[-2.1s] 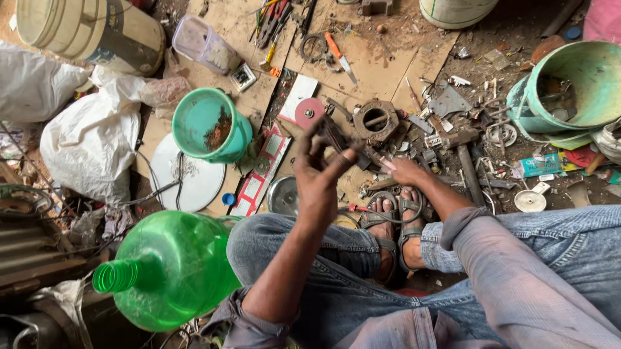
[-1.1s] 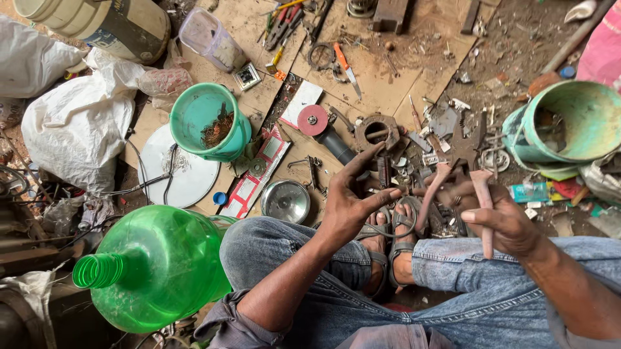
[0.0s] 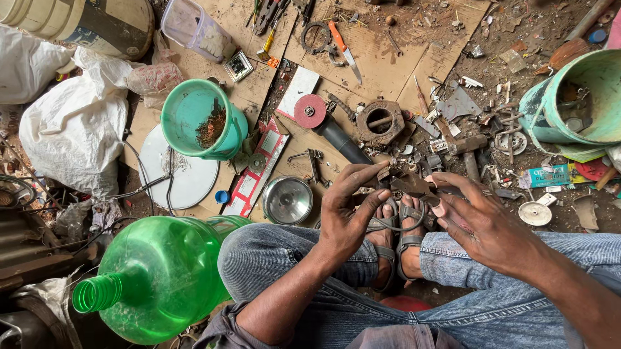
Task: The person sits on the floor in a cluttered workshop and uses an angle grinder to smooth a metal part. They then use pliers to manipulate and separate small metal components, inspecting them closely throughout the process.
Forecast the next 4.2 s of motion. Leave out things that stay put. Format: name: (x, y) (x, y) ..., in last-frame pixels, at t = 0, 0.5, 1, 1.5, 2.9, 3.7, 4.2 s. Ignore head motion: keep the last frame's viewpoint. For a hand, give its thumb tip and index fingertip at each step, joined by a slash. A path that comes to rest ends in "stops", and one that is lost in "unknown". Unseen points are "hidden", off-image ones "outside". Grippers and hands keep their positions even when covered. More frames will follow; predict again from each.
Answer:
pliers with pink handles: (430, 192) (426, 199) (431, 200) (434, 202) (424, 207) (419, 214) (418, 216)
small dark metal component with wire: (385, 178) (384, 180) (382, 177) (380, 181) (388, 199) (380, 204) (387, 207)
left hand: (388, 195)/(386, 166) (382, 193)/(383, 165) (378, 191)/(382, 156) (377, 185)/(387, 163) (378, 177)/(389, 183) (374, 174)/(398, 188) (385, 180)/(391, 197)
right hand: (439, 225)/(434, 199) (440, 232)/(438, 207) (449, 224)/(442, 205) (454, 232)/(442, 208) (446, 230)/(429, 210) (440, 240)/(418, 222) (438, 243)/(424, 217)

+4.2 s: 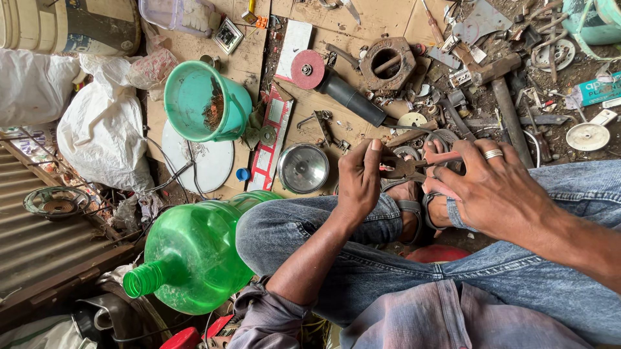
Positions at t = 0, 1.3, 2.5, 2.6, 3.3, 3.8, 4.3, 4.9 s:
pliers with pink handles: (421, 170) (430, 168) (430, 171) (432, 169) (467, 137) (444, 145) (444, 146) (433, 165)
small dark metal component with wire: (384, 167) (391, 163) (372, 167) (374, 165) (369, 142) (369, 146) (372, 150) (371, 157)
left hand: (376, 139)/(389, 154) (387, 148)/(390, 152) (358, 136)/(395, 137) (362, 135)/(390, 137) (370, 152)/(373, 132) (362, 146)/(374, 140) (368, 147)/(375, 142) (361, 145)/(369, 149)
right hand: (445, 196)/(428, 170) (459, 177)/(442, 158) (457, 189)/(479, 191) (455, 187)/(477, 183) (480, 166)/(471, 149) (460, 168)/(453, 137) (461, 169)/(458, 139) (444, 183)/(443, 160)

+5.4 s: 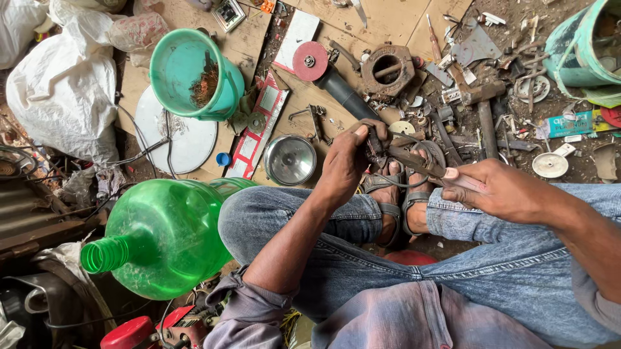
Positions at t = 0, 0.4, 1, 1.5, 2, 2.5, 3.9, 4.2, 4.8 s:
pliers with pink handles: (437, 173) (431, 172) (419, 161) (427, 150) (428, 153) (434, 162) (425, 173) (424, 177) (418, 180)
small dark metal component with wire: (375, 142) (365, 133) (359, 140) (367, 141) (374, 141) (390, 155) (365, 150) (366, 153) (365, 160)
left hand: (360, 126)/(384, 137) (347, 122)/(373, 118) (336, 124)/(361, 116) (345, 128)/(369, 125) (361, 131)/(379, 130) (381, 145)/(389, 130) (334, 124)/(377, 110) (338, 124)/(379, 117) (350, 128)/(378, 119)
right hand: (443, 198)/(439, 192) (439, 196)/(442, 214) (442, 187)/(433, 175) (438, 173)/(436, 151) (439, 179)/(439, 150) (443, 181)/(444, 154) (431, 196)/(452, 199) (429, 198)/(445, 202) (428, 198)/(424, 215)

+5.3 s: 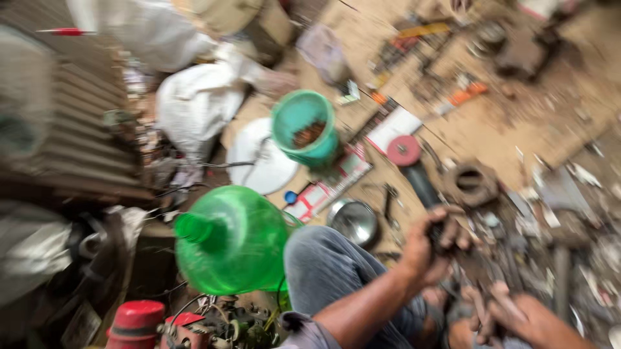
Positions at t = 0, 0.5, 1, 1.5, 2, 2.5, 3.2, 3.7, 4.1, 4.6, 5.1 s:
pliers with pink handles: (480, 281) (524, 270) (529, 257) (512, 258) (504, 254) (551, 263) (538, 266) (524, 274) (549, 266) (549, 229) (533, 258)
small dark metal component with wire: (440, 238) (453, 239) (486, 259) (490, 269) (489, 276) (484, 254) (489, 260) (486, 258) (492, 262) (482, 244) (491, 266)
left hand: (438, 210)/(449, 218) (436, 217)/(462, 216) (477, 238)/(503, 238) (489, 254)/(505, 246) (486, 253)/(502, 247) (486, 249)/(490, 228) (484, 265)/(496, 239) (502, 268)/(504, 263) (496, 268)/(503, 255) (489, 250)/(496, 241) (491, 267)/(498, 228)
right hand: (490, 316)/(485, 328) (512, 280)/(509, 264) (495, 281)/(499, 257) (491, 287)/(498, 268) (491, 283)/(499, 265) (514, 288)/(524, 264) (508, 282)/(516, 264) (503, 289)/(516, 273) (510, 286)/(520, 264) (535, 254)/(539, 265) (525, 216)/(525, 210)

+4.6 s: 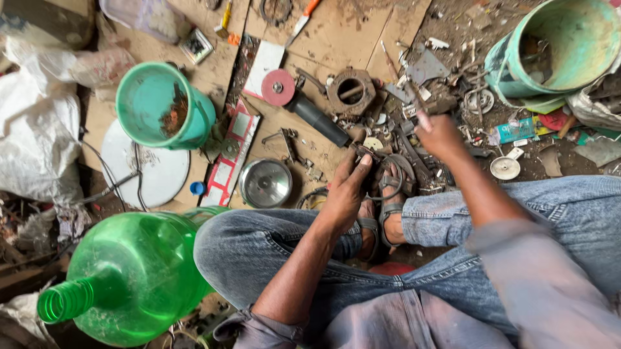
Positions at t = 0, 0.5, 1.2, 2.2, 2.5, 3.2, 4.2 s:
pliers with pink handles: (418, 105) (416, 139) stops
small dark metal component with wire: (364, 155) (375, 174) (409, 179) (410, 176) (405, 181) (402, 182) (397, 171)
left hand: (369, 159)/(375, 145) (374, 176)/(369, 134) (400, 188)/(389, 144) (399, 187)/(403, 180) (395, 183)/(400, 178) (412, 195)/(405, 182) (400, 187)/(393, 165)
right hand: (418, 132)/(424, 138) (393, 106)/(393, 98) (417, 167)/(405, 163) (413, 173)/(407, 166) (413, 175)/(405, 168) (420, 165)/(403, 161) (407, 176)/(395, 150)

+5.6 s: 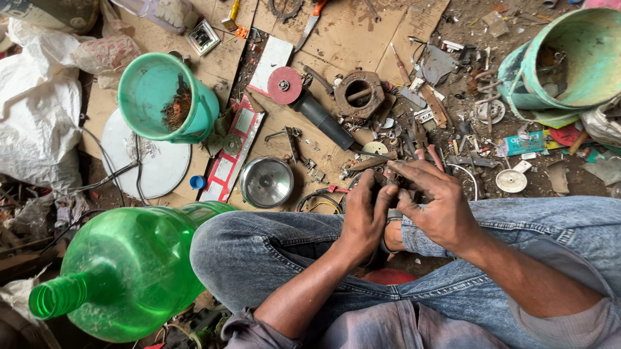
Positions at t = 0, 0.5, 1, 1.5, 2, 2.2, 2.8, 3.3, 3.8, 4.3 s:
small dark metal component with wire: (392, 181) (394, 182) (392, 179) (387, 181) (381, 187) (386, 187) (391, 188) (385, 185) (380, 186) (395, 191)
left hand: (396, 186)/(386, 187) (390, 178)/(386, 181) (396, 182)/(383, 173) (389, 182)/(379, 176) (355, 173)/(385, 168) (368, 179)/(388, 173) (383, 185)/(382, 169) (375, 176)/(388, 170) (367, 171)/(385, 165) (383, 183)/(398, 174)
right hand: (398, 195)/(390, 165) (404, 192)/(399, 165) (406, 186)/(398, 164) (396, 183)/(396, 174) (395, 194)/(394, 176) (394, 195)/(397, 177) (390, 192)/(392, 177) (394, 181)/(387, 171) (406, 175)/(403, 154) (400, 222)/(391, 162)

